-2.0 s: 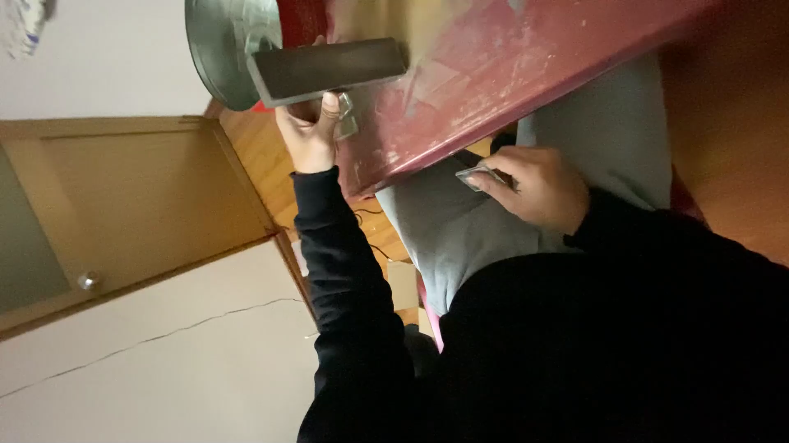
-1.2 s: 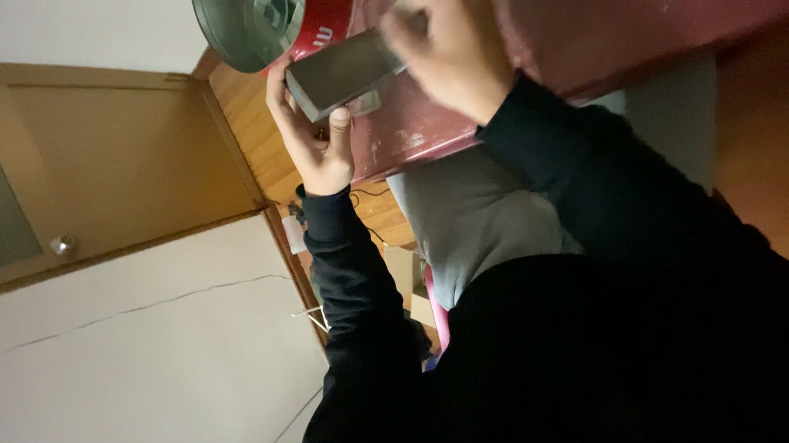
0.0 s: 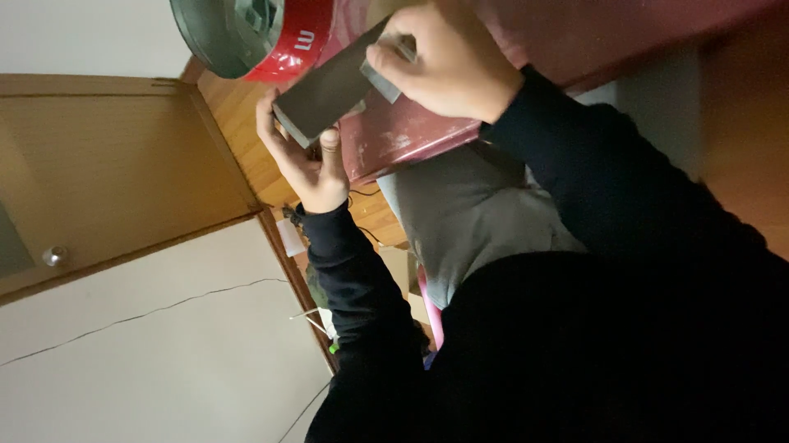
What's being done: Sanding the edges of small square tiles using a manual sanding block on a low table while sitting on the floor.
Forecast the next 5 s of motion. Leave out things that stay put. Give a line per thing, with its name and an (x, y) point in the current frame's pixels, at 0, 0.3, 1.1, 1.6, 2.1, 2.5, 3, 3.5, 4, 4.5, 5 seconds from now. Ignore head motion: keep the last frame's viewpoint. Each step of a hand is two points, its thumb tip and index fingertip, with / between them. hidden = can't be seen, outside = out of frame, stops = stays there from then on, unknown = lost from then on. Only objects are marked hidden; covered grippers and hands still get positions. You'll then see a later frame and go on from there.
gray rectangular sanding block: (340, 84) (341, 83) (381, 90) (415, 97) (401, 117) (373, 130) (378, 130) (392, 121) (388, 131) stops
clear square glass tile: (388, 73) (393, 62) (537, 15) outside hidden hidden hidden hidden hidden hidden hidden
left hand: (332, 126)/(270, 94) (333, 128)/(275, 97) (368, 129)/(310, 108) (403, 150)/(358, 137) (400, 161)/(348, 153) (375, 169)/(337, 163) (376, 171)/(340, 167) (384, 168)/(351, 164) (385, 171)/(341, 168) (386, 171)/(348, 171) (383, 173)/(349, 171)
right hand: (375, 52)/(395, 66) (381, 44)/(388, 47) outside outside (417, 102)/(395, 98) (369, 166)/(345, 157) (372, 164)/(355, 152) (380, 164)/(364, 151) (406, 112)/(388, 104) (402, 117)/(379, 104) (412, 104)/(395, 87)

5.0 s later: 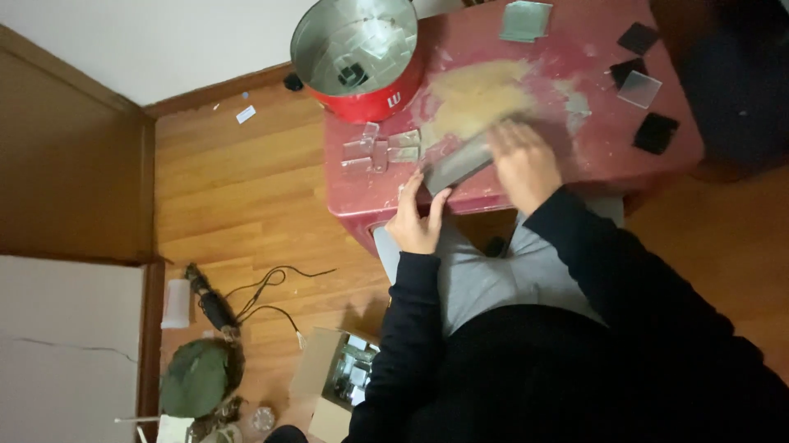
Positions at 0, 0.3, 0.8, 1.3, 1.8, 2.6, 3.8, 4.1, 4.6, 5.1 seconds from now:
right hand: (494, 143)/(486, 127) (487, 132)/(486, 126) (485, 136)/(478, 124) (487, 142)/(484, 130) (483, 158)/(481, 147) (485, 154)/(483, 147) (480, 153)/(481, 148) (480, 156)/(476, 150) (485, 140)/(482, 131) (489, 144)/(486, 133)

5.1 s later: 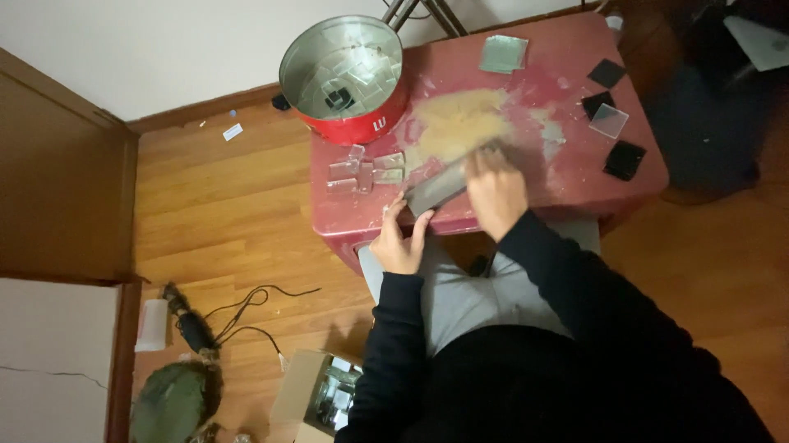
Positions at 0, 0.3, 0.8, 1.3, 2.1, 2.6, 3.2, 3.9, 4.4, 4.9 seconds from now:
gray rectangular sanding block: (452, 180) (452, 180) (454, 175) (455, 175) (455, 175) (456, 172) (456, 174) (455, 179) (457, 175) (463, 164)
left hand: (432, 210)/(406, 203) (432, 210)/(405, 203) (431, 208)/(405, 201) (431, 209)/(406, 202) (428, 210)/(407, 203) (433, 208)/(408, 201) (433, 209)/(408, 203) (431, 207)/(407, 202) (433, 209)/(408, 203) (434, 197)/(406, 178)
right hand: (472, 166)/(469, 156) (470, 158)/(469, 152) (463, 180)/(459, 168) (437, 194)/(432, 184) (429, 200)/(426, 187) (435, 187)/(432, 175) (441, 189)/(437, 177) (468, 159)/(464, 152) (464, 172)/(460, 165) (533, 150)/(525, 132)

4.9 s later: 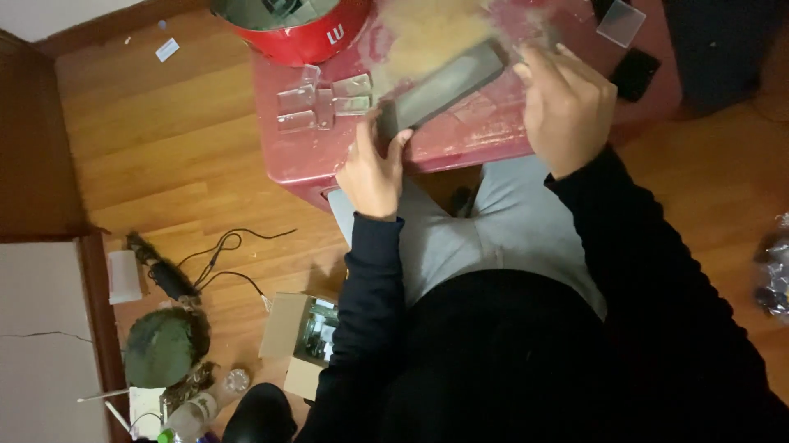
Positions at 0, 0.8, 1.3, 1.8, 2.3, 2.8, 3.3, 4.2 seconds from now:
gray rectangular sanding block: (444, 89) (450, 87) (450, 80) (451, 82) (451, 82) (452, 80) (449, 87) (459, 76)
clear square glass tile: (538, 44) hidden hidden hidden hidden hidden hidden (448, 132)
left hand: (409, 133)/(374, 110) (416, 131)/(381, 109) (413, 125)/(379, 101) (415, 127)/(386, 104) (414, 126)/(383, 105) (415, 127)/(379, 102) (417, 127)/(381, 104) (427, 125)/(411, 105)
right hand: (531, 69)/(522, 44) (420, 119)/(406, 108) (442, 87)/(441, 77) (447, 78)/(443, 68) (462, 89)/(455, 69) (432, 110)/(419, 100) (471, 44)/(472, 37) (447, 108)/(445, 114)

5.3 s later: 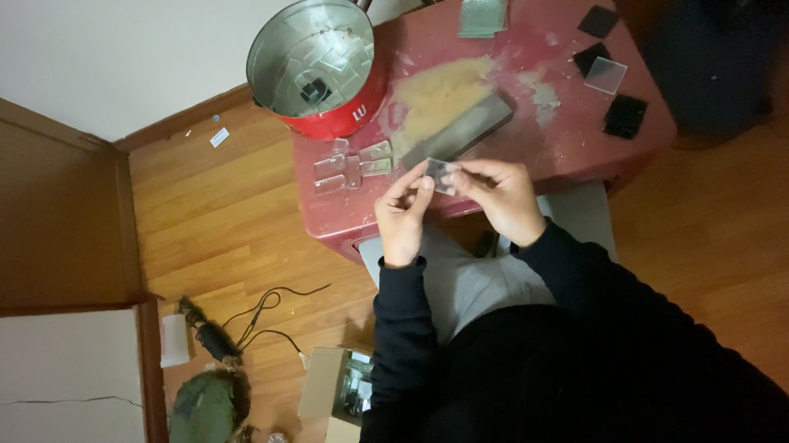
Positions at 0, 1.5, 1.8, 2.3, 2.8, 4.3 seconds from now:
clear square glass tile: (440, 176) (447, 169) (459, 175) (465, 187) (468, 180) hidden
left hand: (431, 181)/(424, 167) (437, 177)/(420, 156) (451, 182)/(434, 154) (461, 194)/(452, 170) (440, 191)/(427, 170) (417, 179)/(414, 168)
right hand: (445, 178)/(445, 168) (463, 190)/(459, 164) (467, 193)/(488, 146) (481, 194)/(468, 178) (461, 191)/(465, 152) (448, 133)/(453, 126)

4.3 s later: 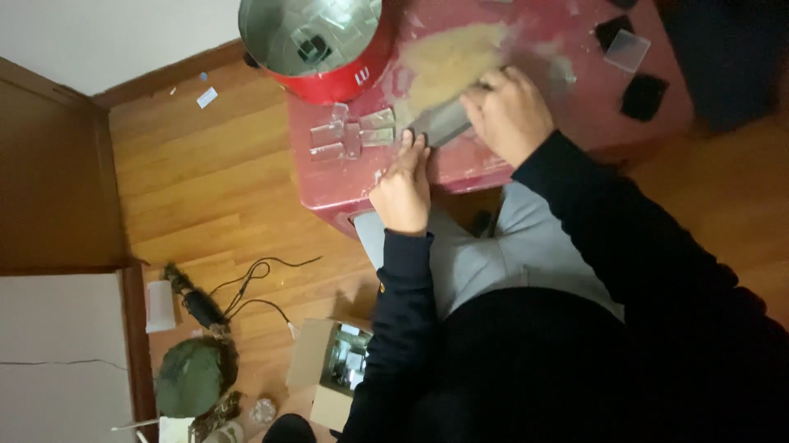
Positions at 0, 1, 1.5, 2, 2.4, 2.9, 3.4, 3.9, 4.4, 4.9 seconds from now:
right hand: (464, 101)/(469, 94) (448, 134)/(453, 135) (444, 139)/(449, 141) (446, 134)/(450, 137) (462, 120)/(464, 122) (455, 130)/(456, 129) (450, 137)/(452, 135) (445, 140)/(446, 140) (447, 139)/(449, 138) (455, 129)/(457, 131)

